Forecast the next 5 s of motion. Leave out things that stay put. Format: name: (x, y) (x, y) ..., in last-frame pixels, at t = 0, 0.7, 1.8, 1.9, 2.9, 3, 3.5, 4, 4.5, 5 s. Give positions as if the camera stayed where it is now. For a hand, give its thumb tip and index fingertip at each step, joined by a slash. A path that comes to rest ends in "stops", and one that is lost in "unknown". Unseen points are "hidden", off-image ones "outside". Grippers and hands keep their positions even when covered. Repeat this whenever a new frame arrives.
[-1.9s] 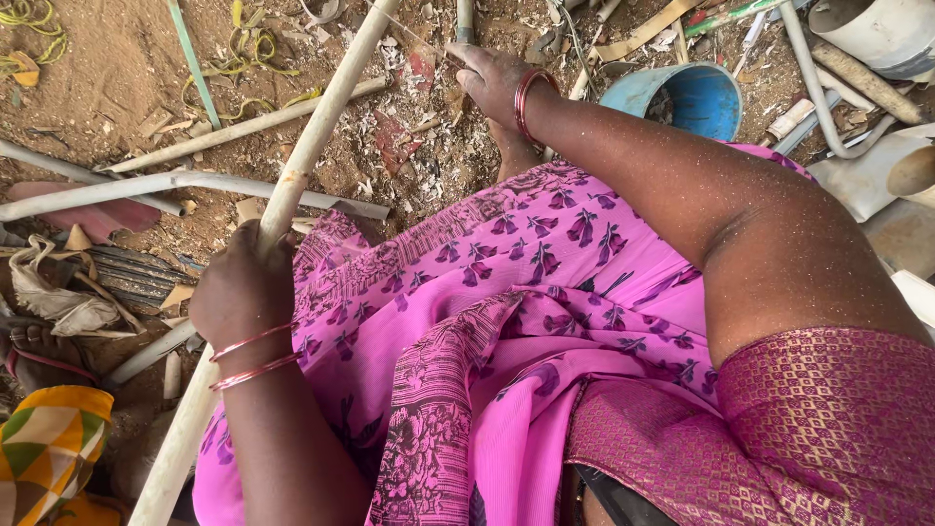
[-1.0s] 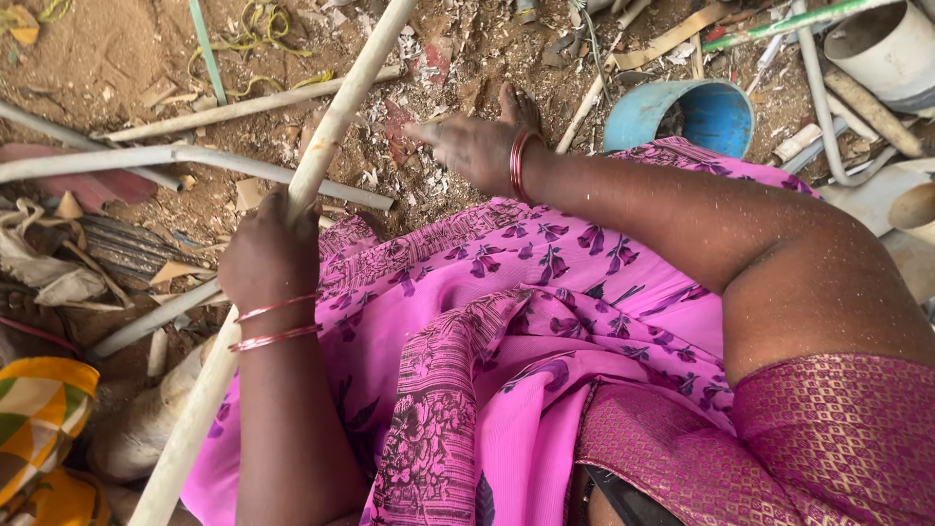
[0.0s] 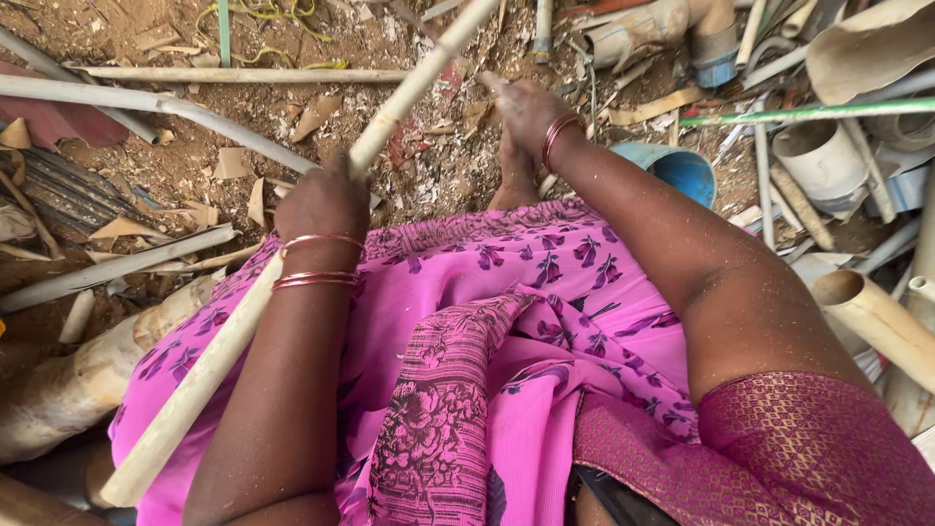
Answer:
long cream PVC pipe: (351, 164) (358, 168) (343, 211) (346, 212) (358, 223) (358, 221) (362, 227) (368, 227) (371, 229) (368, 237)
red-bladed knife: (460, 61) (469, 69) (490, 54) (490, 45) (477, 59) (450, 80) (494, 43) (477, 66) (462, 75) (476, 54)
left hand: (365, 175)/(343, 168) (373, 182)/(351, 179) (366, 188)/(356, 153) (367, 193)/(358, 152) (387, 185)/(386, 148) (390, 182)/(388, 146) (393, 193)/(390, 154) (400, 193)/(398, 153) (403, 195)/(404, 157) (407, 206)/(406, 163)
right hand: (507, 101)/(487, 80) (504, 94)/(487, 79) (520, 89)/(521, 91) (520, 77)/(507, 55) (496, 81)/(505, 86) (476, 104)/(486, 106) (501, 72)/(508, 82) (492, 97)/(495, 98) (486, 96)/(494, 102) (493, 85)/(501, 92)

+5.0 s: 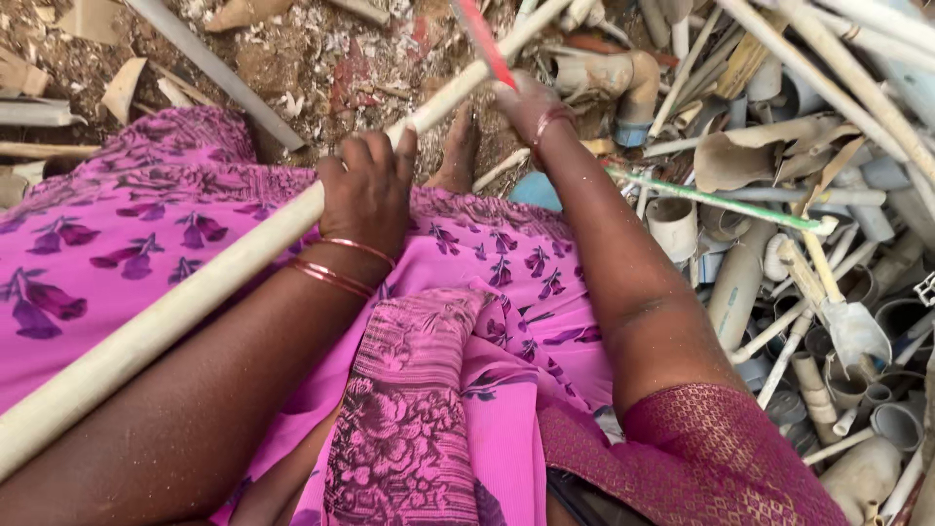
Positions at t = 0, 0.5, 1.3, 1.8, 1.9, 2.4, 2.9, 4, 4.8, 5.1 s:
red-bladed knife: (489, 51) (472, 66) (447, 78) (501, 54) (473, 69) (506, 56) (463, 68) (476, 58) (441, 76) (442, 68)
right hand: (496, 88)/(496, 97) (485, 102)/(485, 103) (471, 113)/(472, 116) (501, 87)/(501, 93) (488, 106)/(487, 108) (501, 90)/(502, 99) (476, 108)/(477, 118) (477, 96)/(479, 107) (465, 113)/(468, 107) (465, 102)/(472, 102)

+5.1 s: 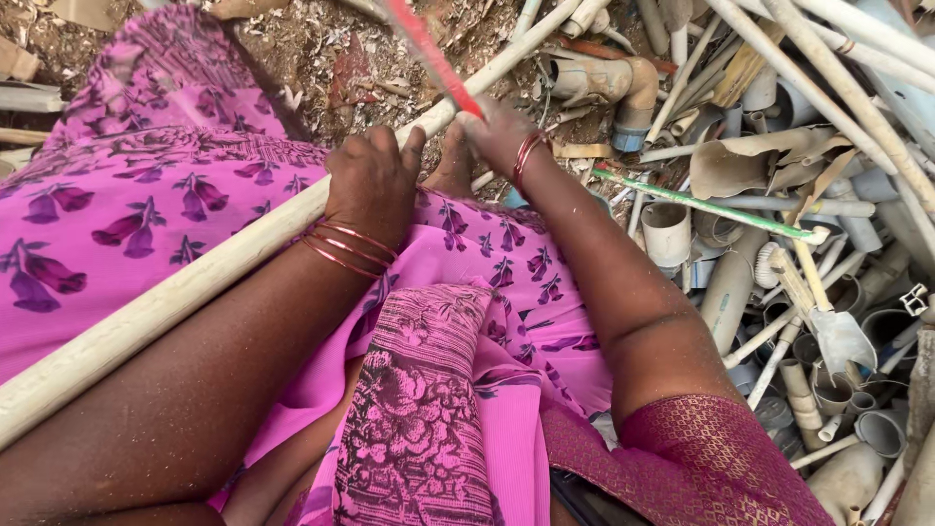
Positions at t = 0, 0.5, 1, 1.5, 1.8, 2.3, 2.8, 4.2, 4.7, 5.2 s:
long cream PVC pipe: (336, 188) (362, 174) (404, 98) (365, 22) (410, 19) (445, 35) outside outside outside outside
red-bladed knife: (446, 76) (476, 46) outside outside (623, 1) outside outside outside (509, 44) (486, 38)
left hand: (396, 170)/(413, 130) (418, 156)/(435, 120) (448, 100)/(448, 74) (417, 28)/(408, 8) (429, 35)/outside (430, 74)/(435, 24) (484, 93)/(480, 23) unknown
right hand: (469, 109)/(475, 109) (487, 89)/(499, 84) (575, 23)/(570, 28) (651, 8)/(638, 8) (572, 57)/(580, 35) (523, 64)/(558, 25) (621, 32)/(650, 27) (532, 8)/outside (523, 57)/(503, 33) (501, 56)/(479, 22)

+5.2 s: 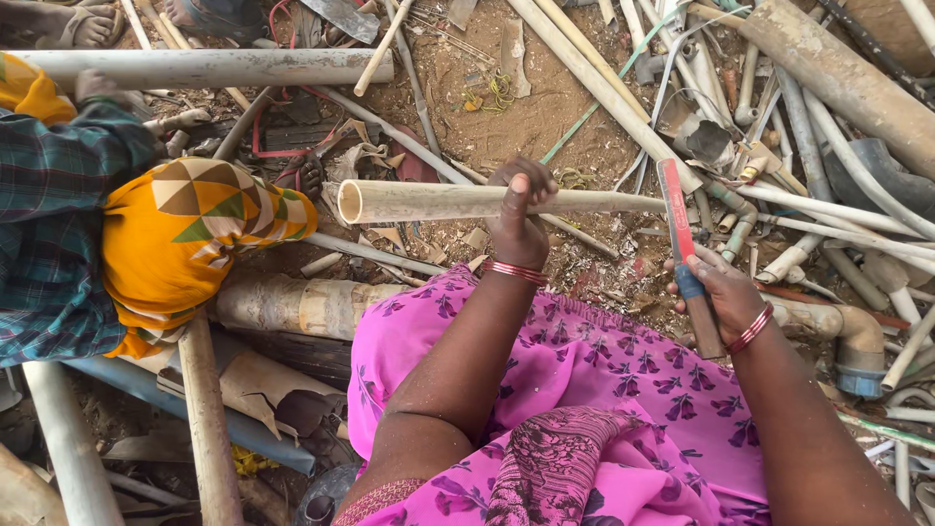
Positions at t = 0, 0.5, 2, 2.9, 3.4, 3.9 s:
long cream PVC pipe: (511, 202) (508, 187) (534, 200) (553, 211) (541, 211) (537, 213)
red-bladed knife: (684, 251) (667, 244) (643, 255) (625, 260) (614, 266) (653, 269)
left hand: (523, 182)/(528, 198) (464, 190)/(500, 177) (409, 180)/(456, 200) (389, 220)/(461, 186) (364, 202)/(448, 192) (379, 206)/(459, 206)
right hand: (695, 260)/(680, 244) (674, 259)/(664, 233) (642, 283)/(634, 260) (638, 290)/(635, 257) (627, 304)/(628, 275) (652, 302)/(643, 277)

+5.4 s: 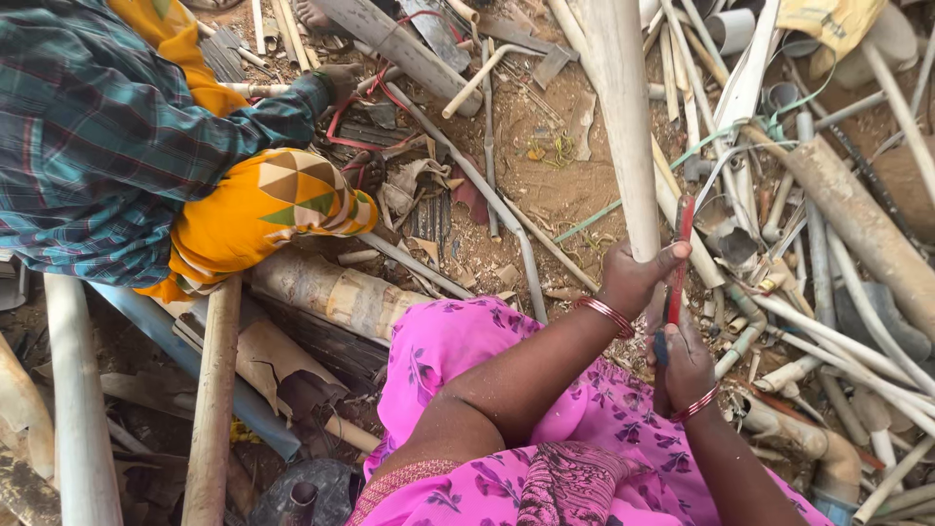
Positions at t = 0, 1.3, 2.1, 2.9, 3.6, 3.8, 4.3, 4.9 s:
long cream PVC pipe: (631, 161) (472, 194) (494, 223) (542, 211) (588, 221) (614, 234) (609, 239) (627, 229)
red-bladed knife: (675, 292) (666, 278) (620, 250) (593, 235) (644, 227) (711, 231) (766, 248) (644, 218)
left hand: (686, 251)/(673, 256) (623, 229)/(617, 233) (525, 221)/(524, 228) (496, 228)/(509, 234) (545, 252)/(546, 245) (566, 262)/(565, 261) (510, 228)/(552, 241) (563, 237)/(569, 238)
right hand: (671, 328)/(667, 300) (661, 298)/(656, 288) (626, 287)/(620, 260) (604, 273)/(606, 238) (649, 250)/(648, 227) (695, 252)/(698, 243) (759, 243)/(760, 241) (644, 257)/(640, 256)

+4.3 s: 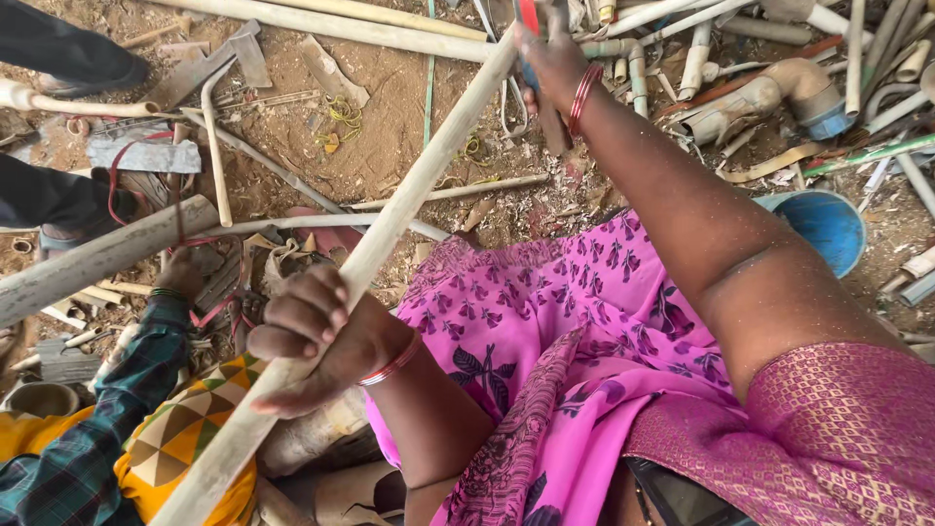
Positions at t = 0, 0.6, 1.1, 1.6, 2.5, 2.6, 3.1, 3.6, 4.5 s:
long cream PVC pipe: (351, 278) (342, 268) (361, 265) (351, 252) (345, 260) (350, 254) (358, 261) (368, 268) (366, 379)
red-bladed knife: (530, 26) (417, 136) (459, 89) (396, 170) (436, 112) (426, 130) (418, 145) (429, 129) (471, 115)
left hand: (245, 414)/(306, 352) (275, 386)/(309, 339) (309, 364)/(338, 319) (278, 344)/(318, 309) (246, 371)/(291, 332) (257, 369)/(297, 332) (283, 364)/(315, 328) (343, 372)/(360, 318) (405, 310)/(409, 281)
right hand: (518, 33)/(523, 23) (453, 165)/(456, 159) (473, 134)/(467, 131) (442, 204)/(443, 197) (465, 145)/(459, 146) (454, 163)/(452, 160) (449, 177)/(443, 166) (459, 162)/(453, 160) (487, 138)/(494, 153)

